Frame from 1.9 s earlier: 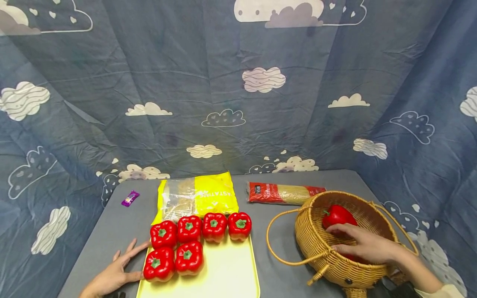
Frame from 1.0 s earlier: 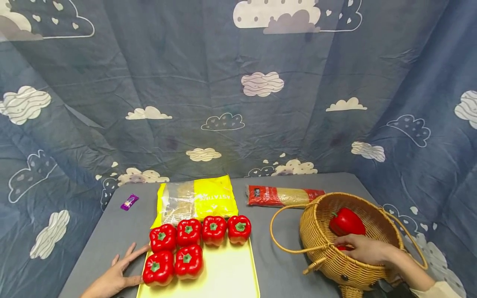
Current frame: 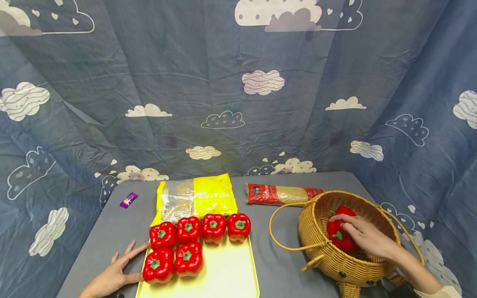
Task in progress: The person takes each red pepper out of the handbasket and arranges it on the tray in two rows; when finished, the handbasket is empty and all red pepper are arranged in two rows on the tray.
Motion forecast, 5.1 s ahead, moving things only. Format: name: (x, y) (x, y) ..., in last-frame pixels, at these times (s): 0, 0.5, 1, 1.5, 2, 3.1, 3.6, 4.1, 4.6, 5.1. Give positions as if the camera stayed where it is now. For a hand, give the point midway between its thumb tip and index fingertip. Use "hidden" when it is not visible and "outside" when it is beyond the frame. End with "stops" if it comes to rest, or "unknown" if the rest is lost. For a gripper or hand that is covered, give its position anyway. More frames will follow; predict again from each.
red bell pepper: (341, 235) (344, 219) (344, 212) (332, 208) (309, 215) (274, 218) (249, 229) (235, 238) (226, 242) (222, 248)
right hand: (339, 221) (348, 202) (349, 193) (337, 192) (316, 198) (273, 217) (250, 228) (236, 235) (227, 240) (223, 244)

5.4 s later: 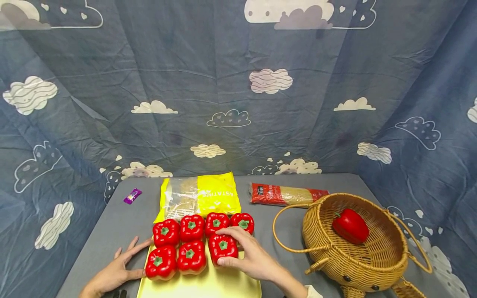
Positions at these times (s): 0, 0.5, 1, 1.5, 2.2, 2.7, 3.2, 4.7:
right hand: (224, 244) (221, 248) (220, 250) (218, 253) (220, 252) (221, 250) (221, 252) (254, 244)

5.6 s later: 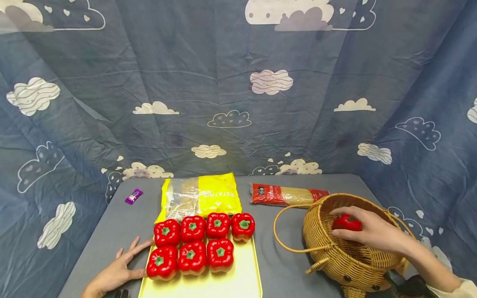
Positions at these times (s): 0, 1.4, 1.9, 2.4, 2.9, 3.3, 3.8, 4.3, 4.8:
red bell pepper: (348, 224) (350, 226) (350, 230) (348, 229) (343, 225) (343, 222) (344, 218) (336, 216) (323, 210)
right hand: (336, 221) (348, 218) (348, 224) (346, 224) (342, 221) (342, 219) (342, 216) (337, 216) (327, 215)

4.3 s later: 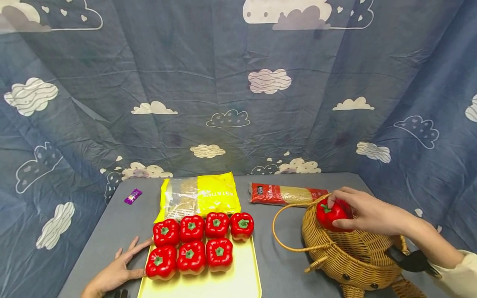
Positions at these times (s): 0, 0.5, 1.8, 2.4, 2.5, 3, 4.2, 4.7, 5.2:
red bell pepper: (335, 214) (321, 209) (261, 242) (252, 241) (250, 241) (248, 245) (247, 250) stops
right hand: (336, 215) (325, 214) (270, 246) (257, 236) (255, 235) (253, 240) (252, 246) stops

